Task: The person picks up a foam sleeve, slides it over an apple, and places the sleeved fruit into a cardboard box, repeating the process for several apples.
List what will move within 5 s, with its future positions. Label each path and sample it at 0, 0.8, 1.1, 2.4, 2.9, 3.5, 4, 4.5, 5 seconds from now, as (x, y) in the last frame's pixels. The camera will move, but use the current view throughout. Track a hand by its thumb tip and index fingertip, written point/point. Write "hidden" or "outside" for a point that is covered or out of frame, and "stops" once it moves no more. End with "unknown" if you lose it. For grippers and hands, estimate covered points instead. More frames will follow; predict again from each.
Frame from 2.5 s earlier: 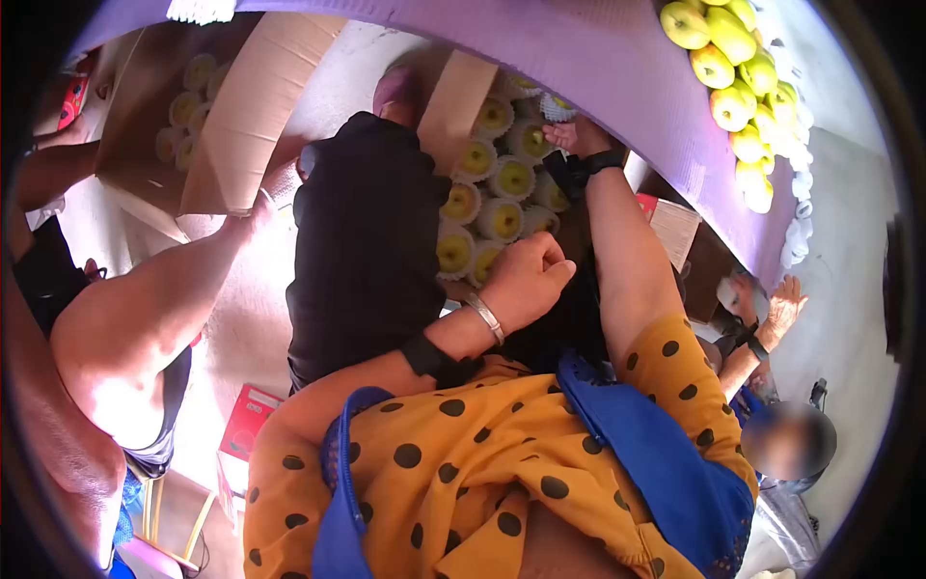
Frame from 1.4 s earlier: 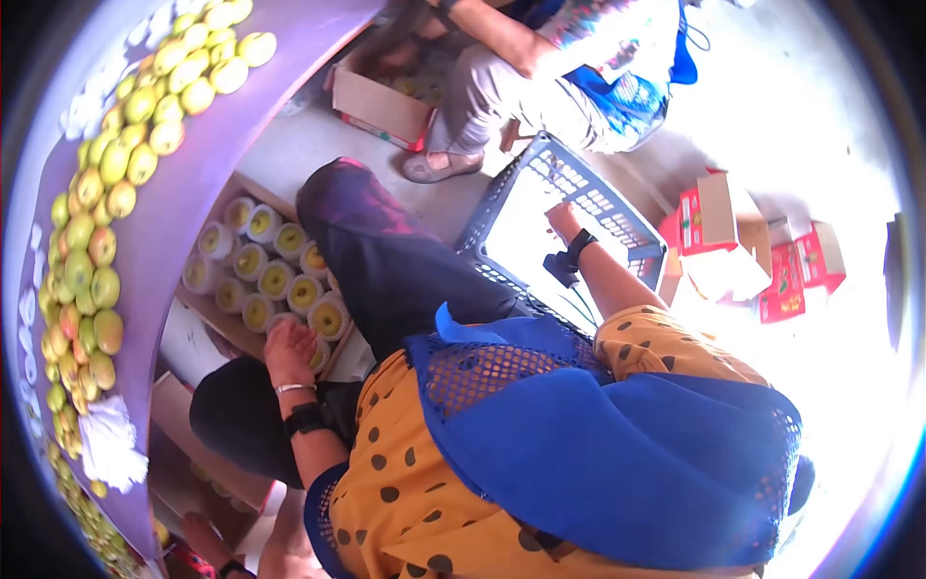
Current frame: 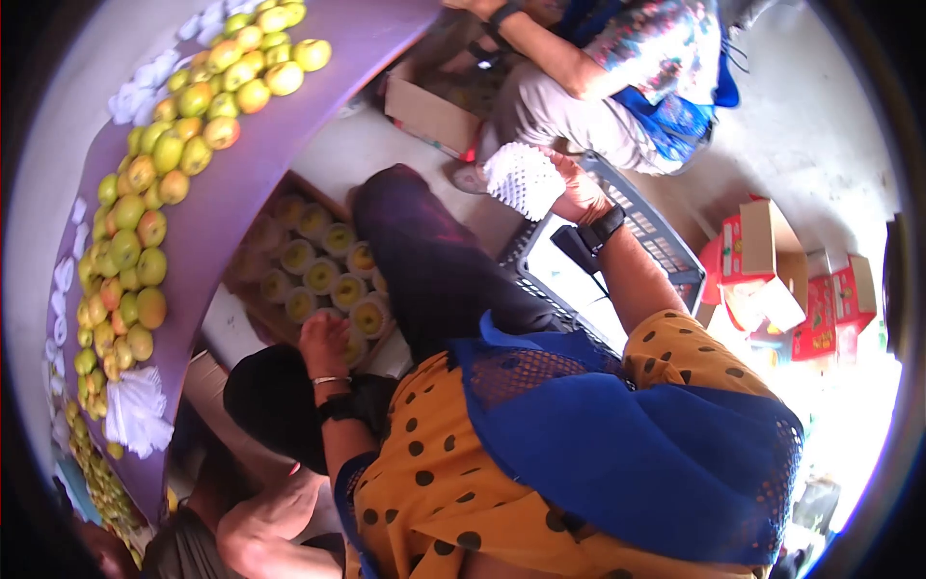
white foam net sleeve: (524, 179) (300, 328) (302, 328) (296, 318) (308, 300) (299, 313) (299, 290) (308, 323) (308, 338)
left hand: (319, 316)/(322, 315) (294, 334)/(287, 318) (299, 329)/(291, 312) (291, 332)/(283, 319) (291, 328)/(293, 324) (289, 327)/(289, 330) (265, 345)/(258, 338) (308, 320)/(298, 307) (274, 328)/(279, 323)
right hand: (554, 150)/(528, 151) (304, 312)/(301, 308) (303, 308)/(305, 314) (298, 294)/(305, 303) (314, 270)/(318, 275) (303, 290)/(302, 257) (318, 304)/(308, 291) (340, 353)/(341, 336) (336, 354)/(343, 348)

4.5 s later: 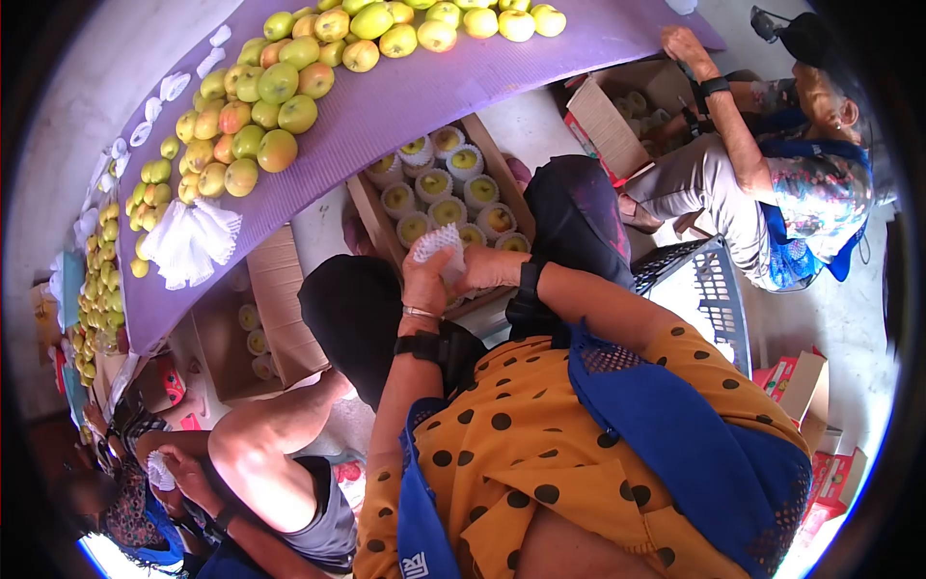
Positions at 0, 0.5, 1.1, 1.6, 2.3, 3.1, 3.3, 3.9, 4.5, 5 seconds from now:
yellow apple: (515, 25) (515, 25) (515, 25) (515, 25) (515, 25) (515, 25) (515, 25) (515, 25) (514, 45) (487, 73)
left hand: (448, 248)/(440, 231) (416, 237)/(421, 235) (421, 235)/(439, 269) (445, 246)/(448, 273) (351, 242)/(377, 242) (430, 248)/(427, 244) (412, 242)/(409, 243) (410, 234)/(412, 239) (412, 231)/(414, 236) (407, 233)/(406, 237)
right hand: (455, 292)/(458, 278) (449, 292)/(457, 290) (448, 274)/(460, 270) (438, 280)/(439, 276) (447, 259)/(450, 255) (454, 276)/(466, 266) (454, 263)/(460, 235) (509, 31)/outside (512, 32)/(525, 30) (488, 93)/(489, 51)

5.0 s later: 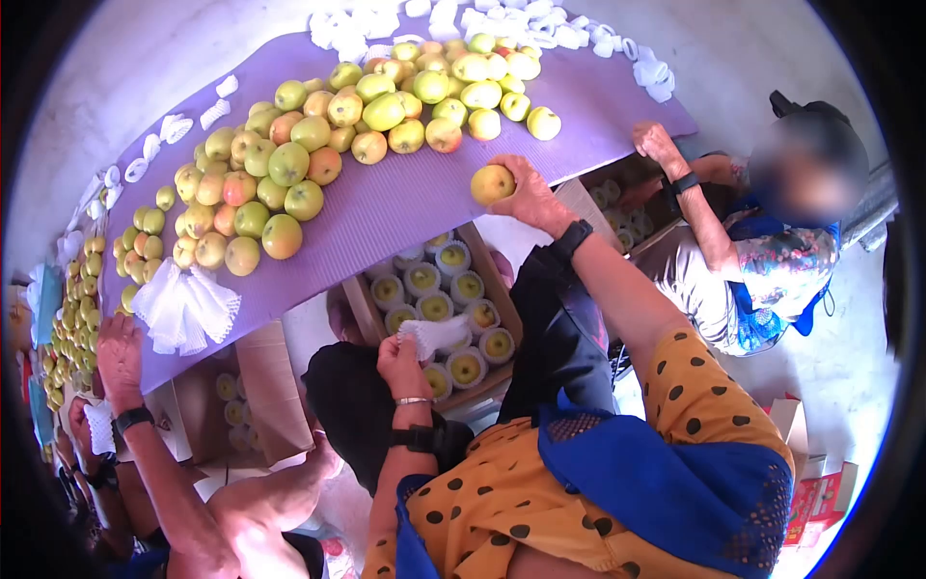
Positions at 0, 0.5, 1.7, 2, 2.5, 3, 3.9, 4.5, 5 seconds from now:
white foam net sleeve: (433, 336) (419, 338) (431, 336) (440, 331) (427, 340) (442, 354) (439, 333) (442, 336) (451, 332)
yellow apple: (492, 184) (455, 318) (451, 335) (455, 331) (441, 344) (442, 341) (433, 341) (437, 343) (440, 338)
left hand: (407, 333)/(405, 337) (411, 335)/(403, 335) (429, 339)/(424, 338) (436, 344)/(430, 342) (439, 342)/(424, 334) (435, 344)/(420, 337) (424, 339)/(417, 328) (426, 339)/(422, 328) (443, 342)/(426, 322)
right hand: (491, 204)/(495, 161) (474, 320)/(447, 307) (455, 354)/(444, 319) (453, 357)/(446, 319) (453, 355)/(443, 321) (460, 326)/(456, 320) (479, 298)/(478, 295) (466, 325)/(468, 329) (461, 318)/(457, 311)

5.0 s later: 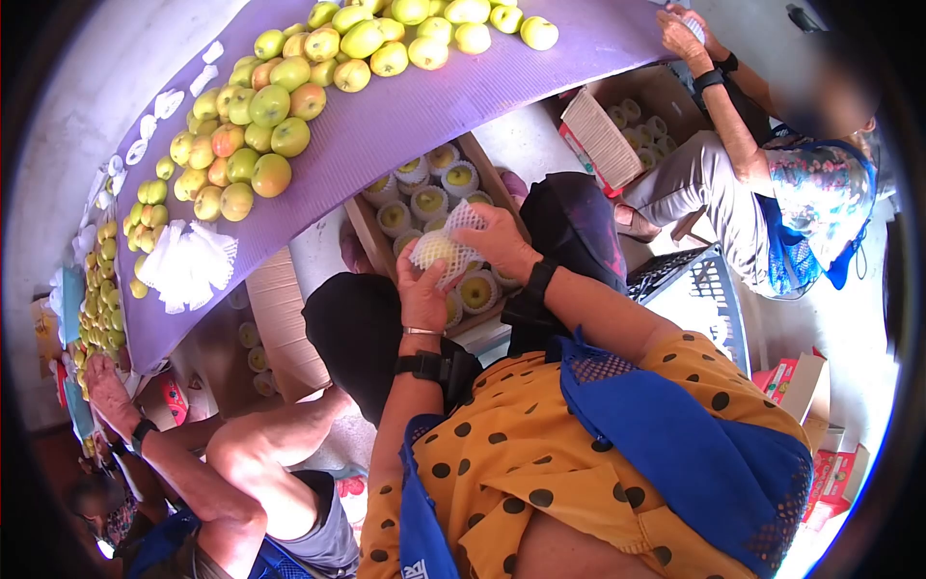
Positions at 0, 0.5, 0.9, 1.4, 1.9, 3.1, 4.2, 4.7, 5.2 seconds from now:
white foam net sleeve: (447, 249) (433, 245) (418, 254) (434, 254) (455, 251) (460, 289) (454, 181) hidden hidden
yellow apple: (435, 256) (433, 250) (418, 252) (436, 254) (460, 251) (461, 287) (455, 178) hidden hidden
left hand: (436, 259)/(420, 240) (428, 260)/(422, 239) (395, 260)/(416, 237) unknown
right hand: (457, 233)/(454, 227) (441, 261)/(432, 246) (446, 289)/(447, 281) (462, 244)/(454, 226) (475, 206)/(468, 216) (472, 284)/(443, 266) (441, 162)/(435, 137) (433, 154)/(424, 130) (441, 145)/(444, 139)

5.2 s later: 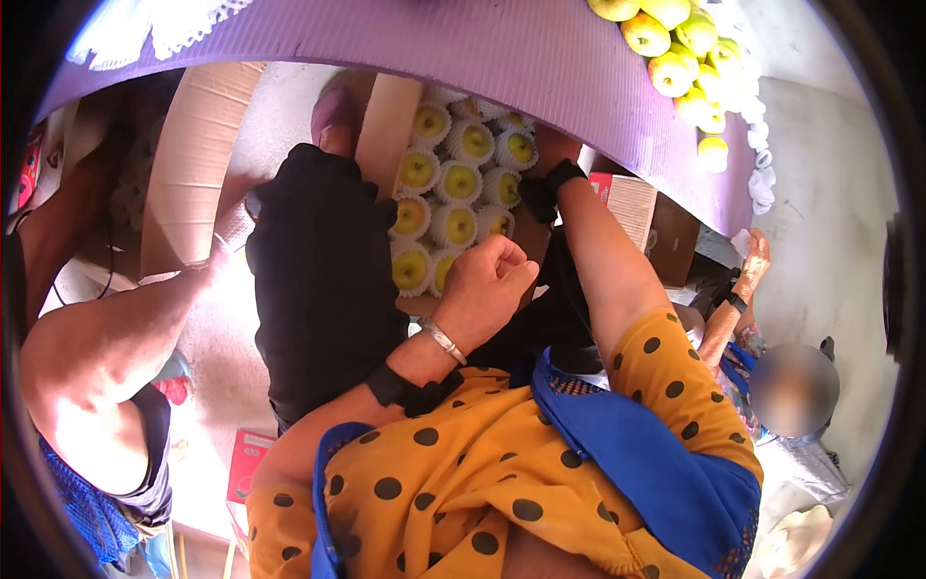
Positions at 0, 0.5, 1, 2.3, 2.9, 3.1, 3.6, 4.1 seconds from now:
white foam net sleeve: hidden hidden hidden hidden (636, 422) (659, 410) (496, 284) (497, 272)
left hand: (531, 268)/(519, 266) (533, 262)/(525, 258) (507, 262)/(503, 261) (401, 191)/(419, 199) (479, 259)/(479, 258) (519, 291)/(519, 284) (479, 283)/(476, 272) (495, 291)/(496, 274)
right hand: (545, 114)/(549, 109) (528, 118)/(529, 112) (589, 249)/(587, 225) (514, 418)/(516, 419) (642, 430)/(644, 424) (666, 414)/(681, 384) (507, 283)/(508, 250) (509, 268)/(521, 253)

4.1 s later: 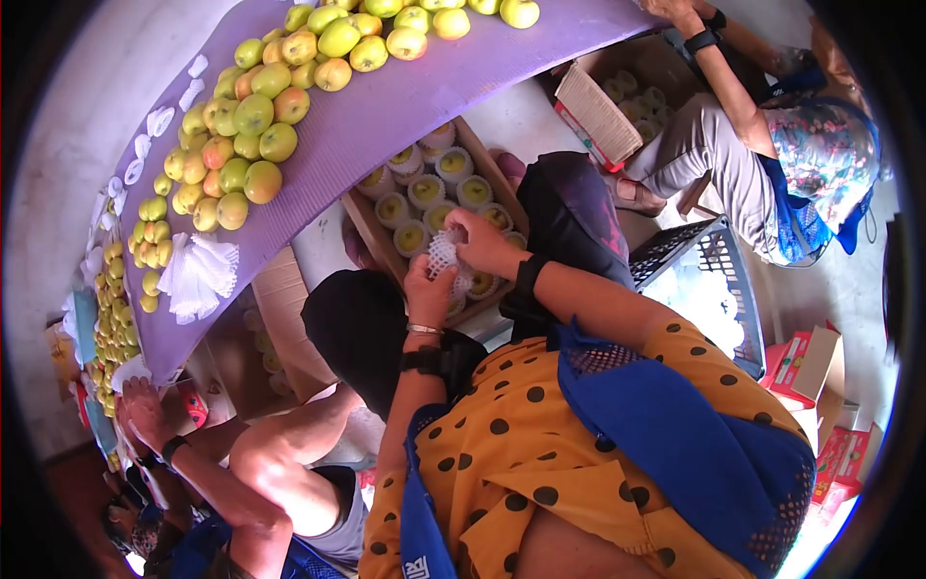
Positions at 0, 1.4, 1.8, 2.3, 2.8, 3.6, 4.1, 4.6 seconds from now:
left hand: (452, 267)/(444, 258) (433, 265)/(418, 261) (451, 265)/(437, 274) (428, 256)/(442, 239) (421, 255)/(414, 249) (437, 259)/(429, 260) (441, 258)/(445, 245) (428, 246)/(426, 237)
right hand: (453, 247)/(450, 232) (456, 252)/(462, 239) (466, 224)/(467, 215) (456, 242)/(446, 242) (466, 223)/(455, 215) (462, 278)/(446, 242) (456, 296)/(445, 291) (450, 297)/(448, 288)

